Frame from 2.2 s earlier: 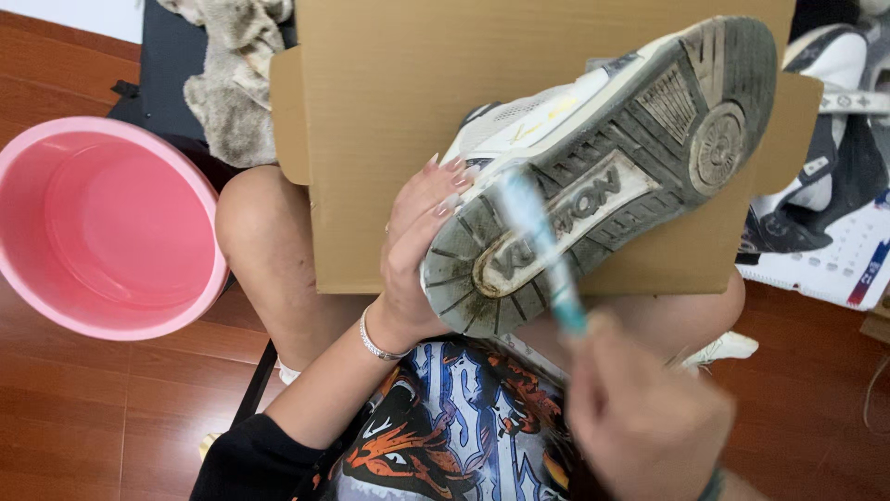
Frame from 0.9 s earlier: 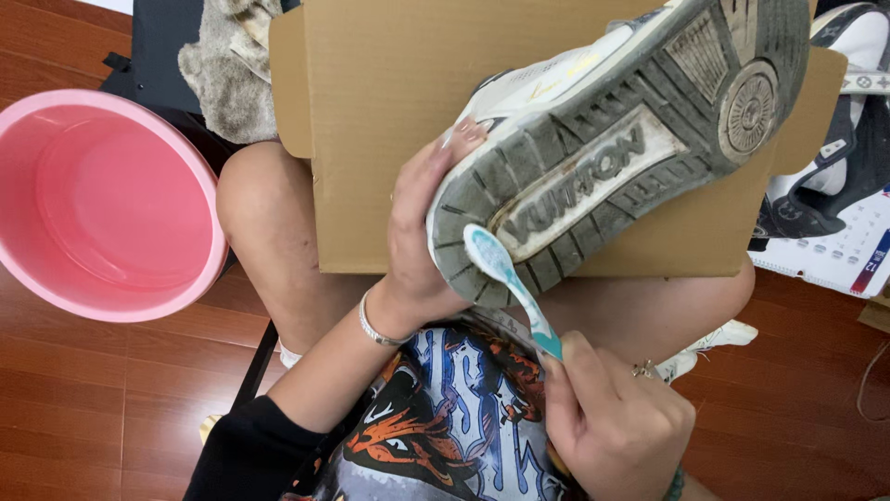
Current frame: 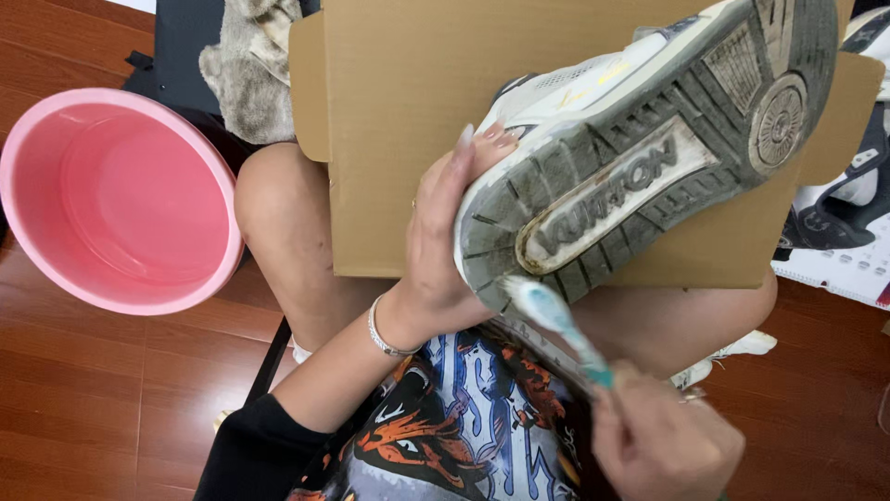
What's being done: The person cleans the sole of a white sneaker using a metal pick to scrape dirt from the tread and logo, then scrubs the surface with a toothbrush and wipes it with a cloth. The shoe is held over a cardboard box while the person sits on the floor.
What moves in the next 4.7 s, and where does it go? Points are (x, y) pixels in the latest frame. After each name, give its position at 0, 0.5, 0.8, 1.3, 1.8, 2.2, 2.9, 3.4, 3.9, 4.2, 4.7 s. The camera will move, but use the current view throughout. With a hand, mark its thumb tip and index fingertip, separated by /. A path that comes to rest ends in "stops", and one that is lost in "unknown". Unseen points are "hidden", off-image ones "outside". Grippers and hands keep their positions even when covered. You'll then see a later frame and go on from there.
white sneaker with grey sole: (644, 150) (649, 150) (645, 149) (657, 146) (654, 149) (657, 150) (622, 180) (581, 199) (544, 195) (542, 178) (569, 179)
teal and white toothbrush: (581, 348) (597, 321) (599, 288) (593, 283) (634, 239) (669, 252) (650, 211) (670, 236) (678, 265) (700, 232) (619, 252)
left hand: (561, 272)/(457, 149) (554, 248)/(443, 129) (552, 249)/(445, 144) (548, 233)/(455, 140) (541, 255)/(445, 184) (481, 227)/(436, 179) (424, 199)/(466, 183) (373, 209)/(451, 198) (372, 222)/(403, 182) (395, 238)/(379, 189) (426, 220)/(384, 161)
right hand: (607, 373)/(619, 355) (623, 375)/(635, 347) (621, 351)/(627, 330) (632, 335)/(642, 322) (661, 303)/(667, 283) (687, 302)/(697, 298) (682, 272)/(695, 248) (704, 298)/(705, 282) (699, 318)/(698, 306) (700, 287)/(699, 283) (655, 324)/(661, 313)

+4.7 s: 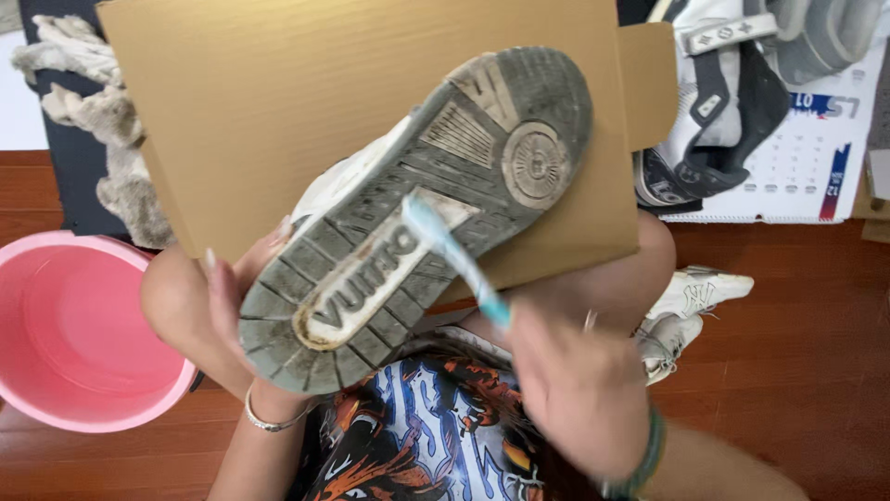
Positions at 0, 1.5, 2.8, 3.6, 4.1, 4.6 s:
white sneaker with grey sole: (414, 223) (446, 254) (300, 209) (390, 249) (406, 261) (405, 217)
teal and white toothbrush: (474, 278) outside hidden hidden outside outside
brown cardboard box: (382, 139) (382, 139) (374, 179) (382, 167) (376, 162) (376, 162)
left hand: (285, 296)/(217, 261) (322, 294)/(290, 259) (281, 352)/(205, 290) (343, 374)/(212, 247) (293, 312)/(254, 248) (281, 306)/(275, 238)
right hand: (519, 338)/(522, 325) outside (562, 208)/(559, 193) (556, 257)/(580, 204) (650, 7)/(658, 9) outside

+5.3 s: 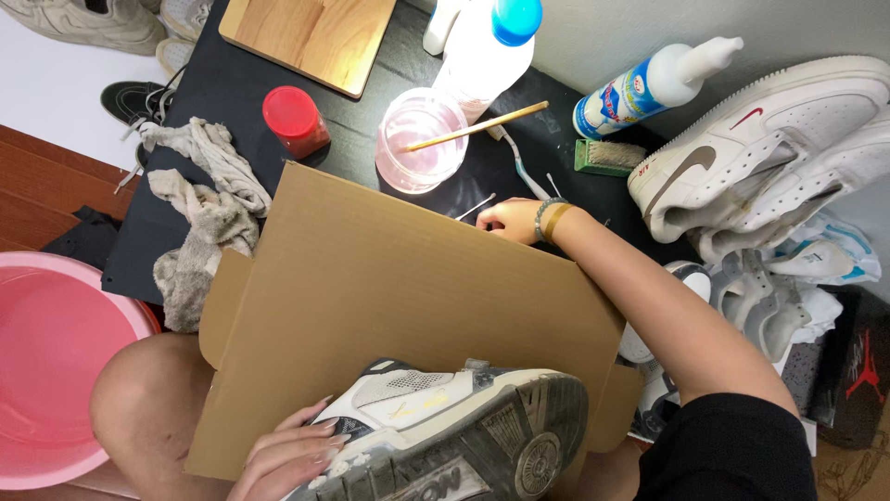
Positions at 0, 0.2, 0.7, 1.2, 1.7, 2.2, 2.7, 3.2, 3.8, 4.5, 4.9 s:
white sneaker with grey sole: (445, 438) (445, 437) (447, 435) (389, 430) (431, 462) (442, 463) (463, 471) (444, 458) stops
metal tweezers: (627, 263) (627, 263) (627, 263) (627, 263) (627, 263) (624, 251) outside outside outside outside outside
large dirty beige cloth: (195, 244) (195, 244) (195, 244) (195, 244) (195, 244) (195, 244) (195, 244) (195, 244) (99, 295) (84, 343) (144, 229)
left hand: (325, 460)/(325, 445) (323, 460)/(320, 449) (308, 463)/(308, 449) (280, 407)/(309, 388) outside/(328, 443) outside/(331, 456) outside/(352, 444) (162, 313)/(116, 269) (71, 316)/(25, 298) (22, 353)/(33, 357) (163, 238)/(141, 239)
right hand: (488, 236)/(486, 237) (491, 237)/(511, 245) (533, 236)/(552, 244) (659, 396)/(679, 367) (598, 240)/(610, 267) (613, 242)/(623, 242) (723, 445)/(720, 434) outside outside (137, 427)/(102, 401) outside/(150, 494)

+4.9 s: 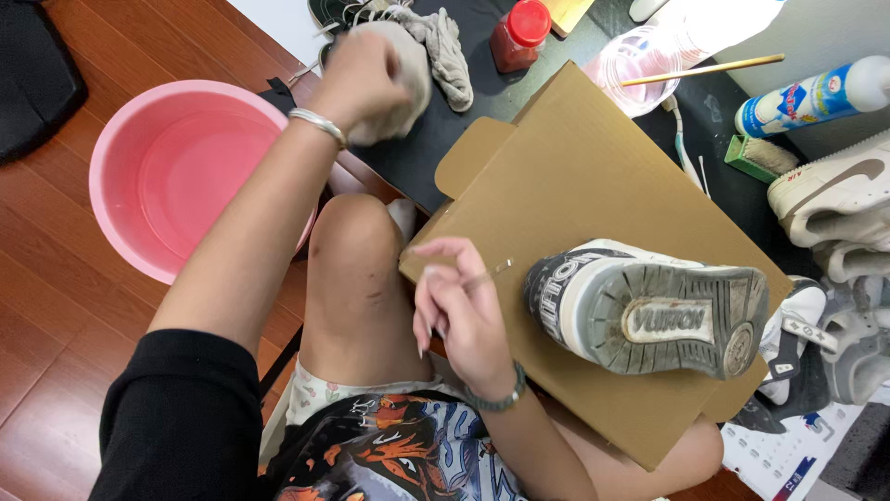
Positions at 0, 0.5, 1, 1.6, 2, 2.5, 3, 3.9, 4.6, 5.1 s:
white sneaker with grey sole: (649, 309) (649, 309) (649, 309) (649, 309) (649, 309) (649, 309) (649, 309) (663, 335) (672, 338) (670, 335)
metal tweezers: (476, 280) (497, 297) (527, 317) (528, 320) (530, 323) outside outside (858, 428) (787, 374) (782, 397)
large dirty beige cloth: (387, 81) (394, 106) stops
small grey-white cloth: (445, 53) (463, 52) (478, 210) (497, 232) (495, 243) (462, 22) (482, 69) stops
left hand: (401, 93)/(384, 88) (446, 41)/(454, 27) (480, 205)/(477, 168) (490, 289)/(498, 241) (471, 297)/(486, 254) (512, 39)/(505, 28) (568, 404)/(611, 239) (575, 333)/(581, 262) (583, 324)/(591, 279) (578, 326)/(587, 275)
right hand: (436, 276)/(419, 256) (454, 287)/(440, 264) (476, 299)/(458, 274) (494, 309)/(477, 285) (487, 299)/(481, 268) (480, 447)/(485, 412) outside/(781, 480) (831, 432)/(811, 404) (765, 373)/(774, 380) (781, 399)/(787, 404)

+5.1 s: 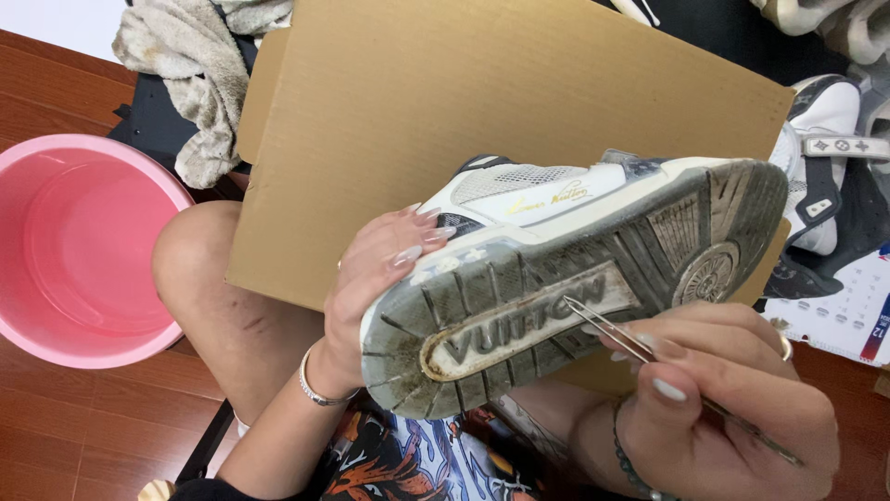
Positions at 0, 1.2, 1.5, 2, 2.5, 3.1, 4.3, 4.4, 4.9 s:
white sneaker with grey sole: (573, 278) (553, 279) (538, 283) (524, 270) (522, 274) (534, 283) (529, 287) stops
metal tweezers: (679, 379) (547, 449) (526, 442) (494, 429) (539, 446) (520, 462) (505, 453) (507, 456) (504, 475)
left hand: (450, 313)/(408, 261) (467, 328)/(409, 268) (467, 348)/(399, 276) (454, 335)/(391, 264) (454, 332)/(400, 272) (468, 338)/(406, 279) (472, 338)/(405, 274) (474, 335)/(405, 273) (478, 346)/(408, 279)
right hand: (694, 366)/(723, 349) (531, 437)/(581, 426) (509, 431)/(554, 415) (482, 402)/(522, 412) (519, 434)/(551, 427) (478, 442)/(519, 411) (467, 428)/(489, 400) (468, 433)/(493, 402) (461, 480)/(489, 434)

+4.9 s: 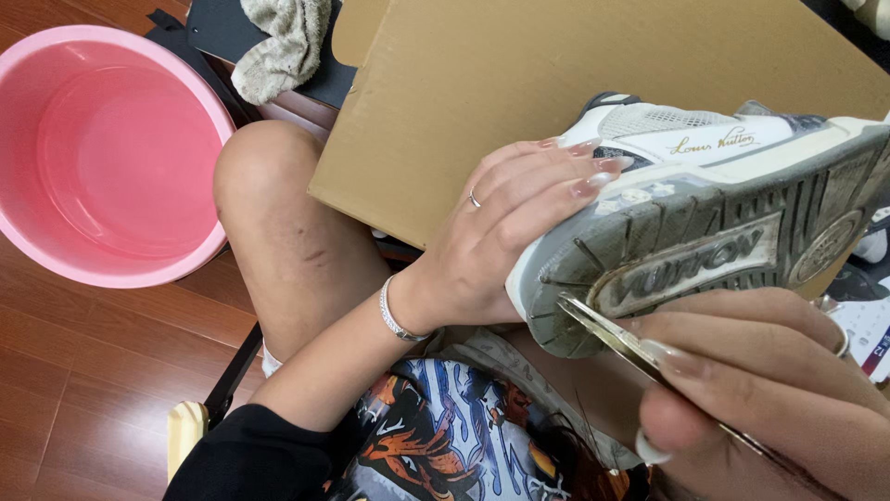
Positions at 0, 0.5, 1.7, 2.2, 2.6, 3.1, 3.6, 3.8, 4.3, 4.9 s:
white sneaker with grey sole: (702, 216) (679, 206) (660, 204) (577, 259) (614, 242) (681, 259) (705, 279) stops
metal tweezers: (695, 395) (682, 385) (690, 372) (649, 275) (717, 245) (874, 319) (775, 472) outside (615, 495) (317, 66)
large dirty beige cloth: (281, 45) (281, 45) (281, 45) (281, 45) (281, 45) (281, 45) (281, 45) (281, 45) (272, 6) (253, 3)
left hand: (608, 284)/(586, 190) (604, 288)/(589, 184) (598, 288)/(592, 186) (603, 296)/(581, 190) (599, 291)/(581, 190) (591, 317)/(568, 172) (553, 366)/(462, 132) (331, 82)/outside (291, 26)/(276, 15) outside
right hand: (631, 402)/(676, 355) (601, 405)/(639, 358) (598, 387)/(625, 313) (561, 335)/(590, 273) (640, 301)/(669, 243) outside/(853, 261) outside/(775, 427) outside/(770, 462) outside/(652, 450) (280, 50)/(294, 46)

